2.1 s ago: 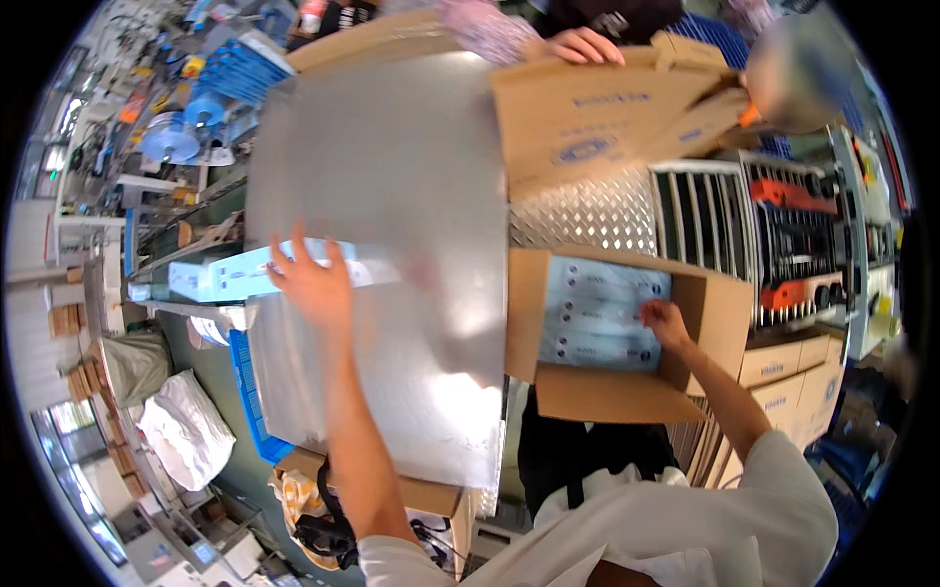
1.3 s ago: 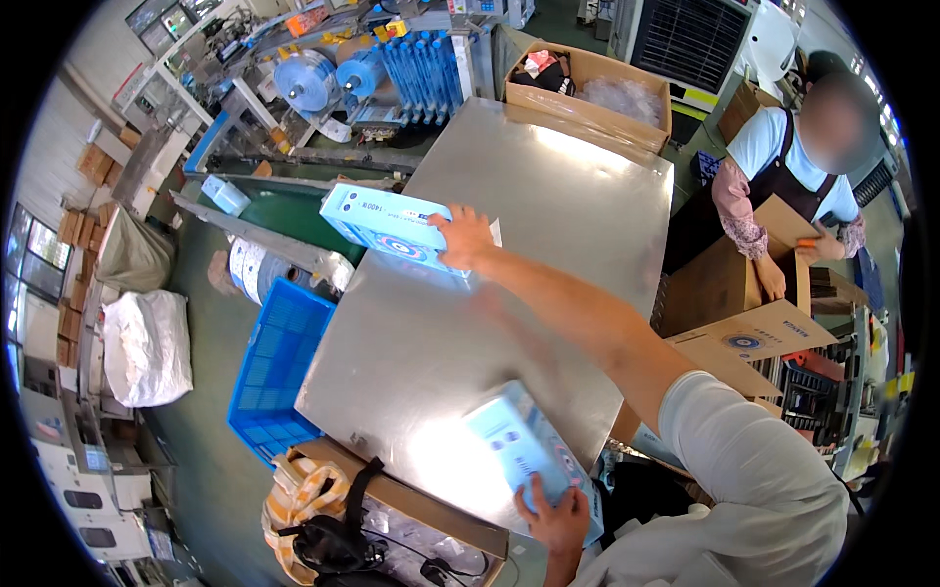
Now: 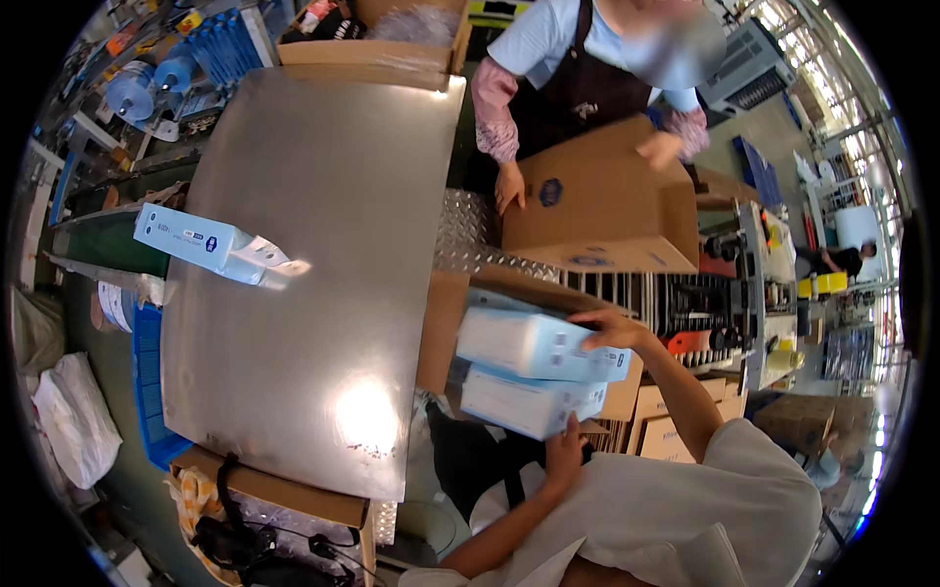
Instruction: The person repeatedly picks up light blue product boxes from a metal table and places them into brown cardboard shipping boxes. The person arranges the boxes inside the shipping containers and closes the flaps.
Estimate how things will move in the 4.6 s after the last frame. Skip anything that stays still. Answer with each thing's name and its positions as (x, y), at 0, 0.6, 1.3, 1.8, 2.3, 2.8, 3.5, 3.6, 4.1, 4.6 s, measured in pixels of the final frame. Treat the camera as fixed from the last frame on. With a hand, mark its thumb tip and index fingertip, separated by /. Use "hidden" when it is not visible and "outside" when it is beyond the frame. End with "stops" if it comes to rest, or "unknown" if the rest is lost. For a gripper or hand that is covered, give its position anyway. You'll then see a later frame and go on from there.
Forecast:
brown cardboard shipping box: (521, 345) (521, 345) (521, 345) (521, 345) (525, 385) (592, 346) (611, 334) (607, 335) (635, 316) (678, 295)
light blue product box: (540, 345) (536, 362) (551, 372) (551, 372) (551, 372) (551, 372) (551, 372) hidden hidden hidden
light blue product box: (203, 244) (205, 245) (405, 300) (553, 336) (609, 302) (609, 302) (609, 302) hidden hidden hidden
left hand: (578, 423)/(576, 419) (260, 225)/(241, 226) (523, 382)/(523, 356) (524, 412)/(526, 385) (436, 361)/(411, 349) (576, 390)/(569, 364) (548, 357)/(507, 332) (545, 351)/(505, 327) (567, 336)/(546, 329) (615, 275)/(594, 262)
right hand: (583, 354)/(568, 324) (527, 373)/(522, 359) (437, 327)/(408, 251) (550, 358)/(534, 331) (627, 399)/(622, 397) (640, 397)/(638, 368) (623, 308)/(631, 277) (615, 352)/(618, 323) (637, 328)/(634, 302) (670, 302)/(673, 282)

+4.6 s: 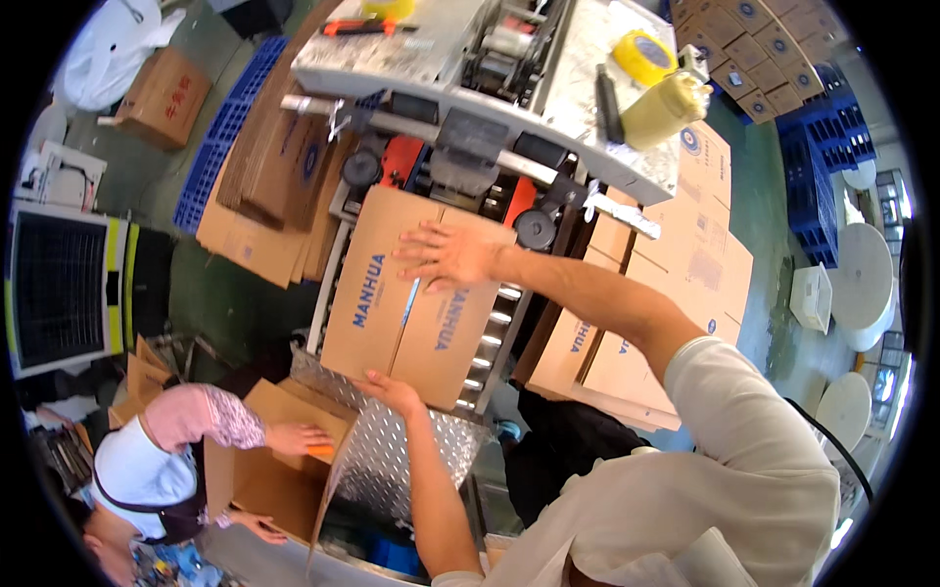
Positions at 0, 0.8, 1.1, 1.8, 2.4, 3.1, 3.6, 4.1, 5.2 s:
brown cardboard shipping box: (416, 296) (455, 214) (455, 214) hidden hidden hidden hidden hidden hidden
brown cardboard shipping box: (676, 301) (676, 301) (712, 320) (701, 336) (711, 344) outside hidden outside outside
left hand: (365, 372)/(349, 374) (403, 353)/(416, 362) (483, 436)/(481, 444) (457, 467)/(455, 468) (466, 475)/(465, 471) (455, 549)/(393, 578) outside (456, 574)/(445, 563) (387, 547)/(380, 533)
right hand: (428, 293)/(399, 277) (544, 357)/(541, 325) (573, 392)/(568, 364) (566, 375)/(555, 362) (601, 380)/(590, 366) outside outside (380, 508)/(367, 456) (483, 547)/(466, 523)

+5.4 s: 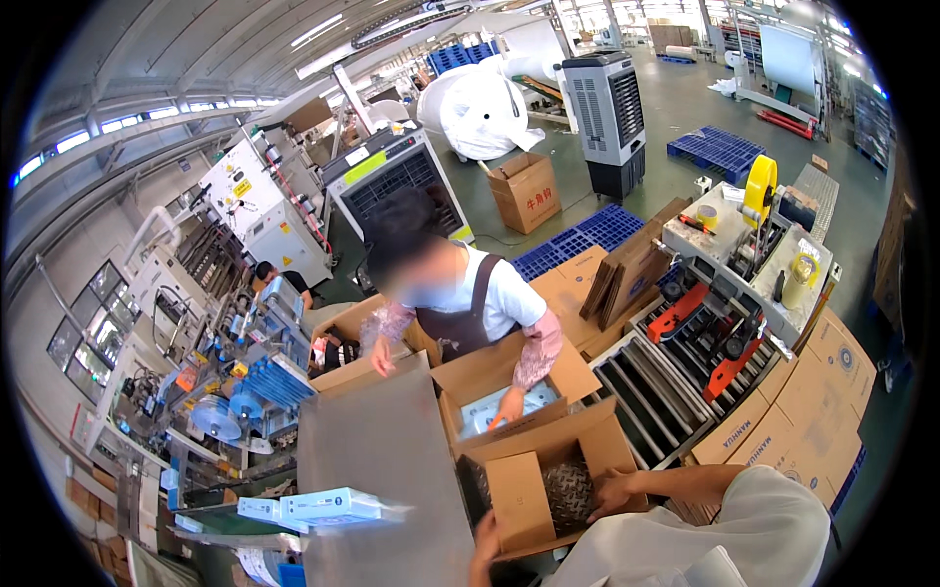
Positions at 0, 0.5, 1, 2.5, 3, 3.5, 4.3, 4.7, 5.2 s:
brown cardboard shipping box: (555, 481) (583, 474) (594, 461) (589, 455) (574, 453) (521, 489) stops
left hand: (503, 521)/(496, 509) (516, 509)/(521, 502) (540, 486)/(534, 489) (534, 518)/(541, 518) (541, 540)/(519, 530) (512, 538)/(485, 527) (519, 522)/(494, 512) (510, 523)/(484, 512) (517, 513)/(493, 504)
right hand: (597, 519)/(593, 505) (608, 480)/(599, 455) (624, 482)/(620, 453) (579, 512)/(573, 506) (676, 438)/(666, 428) (628, 490)/(626, 470) (640, 456)/(644, 447) (638, 464)/(638, 459) (469, 538)/(472, 534)

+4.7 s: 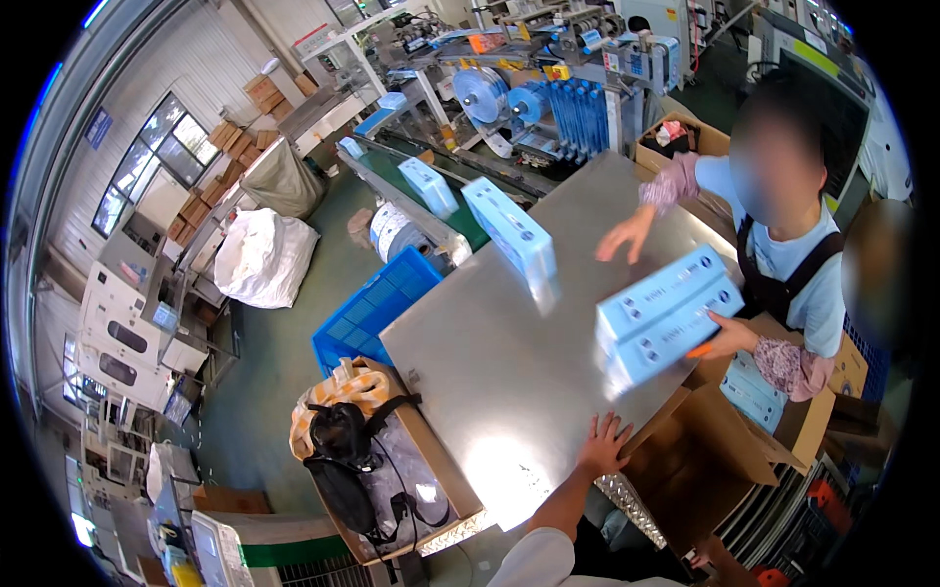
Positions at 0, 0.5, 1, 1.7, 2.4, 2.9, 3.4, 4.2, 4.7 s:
light blue product box: (427, 186) (427, 186) (489, 242) (549, 327) (660, 486) (651, 493) stops
light blue product box: (351, 148) (351, 148) (351, 148) (351, 148) (351, 148) (537, 266) (587, 355) (673, 474) (670, 473)
light blue product box: hidden hidden hidden (360, 152) (360, 152) (360, 152) (360, 152) (360, 152) (539, 259)
left hand: (630, 457)/(631, 422) (643, 457)/(644, 427) (648, 462)/(649, 430) (638, 462)/(637, 437) (622, 463)/(626, 433) (637, 463)/(638, 435) (641, 468)/(642, 437) (628, 466)/(630, 433) (638, 467)/(640, 437)
right hand: (697, 531)/(700, 527) (614, 446)/(619, 444) (527, 287)/(525, 255) (571, 367)/(571, 317) (656, 519)/(660, 487) (585, 311)/(580, 284) (639, 393)/(639, 334) (668, 495)/(679, 460) (575, 299)/(575, 260)

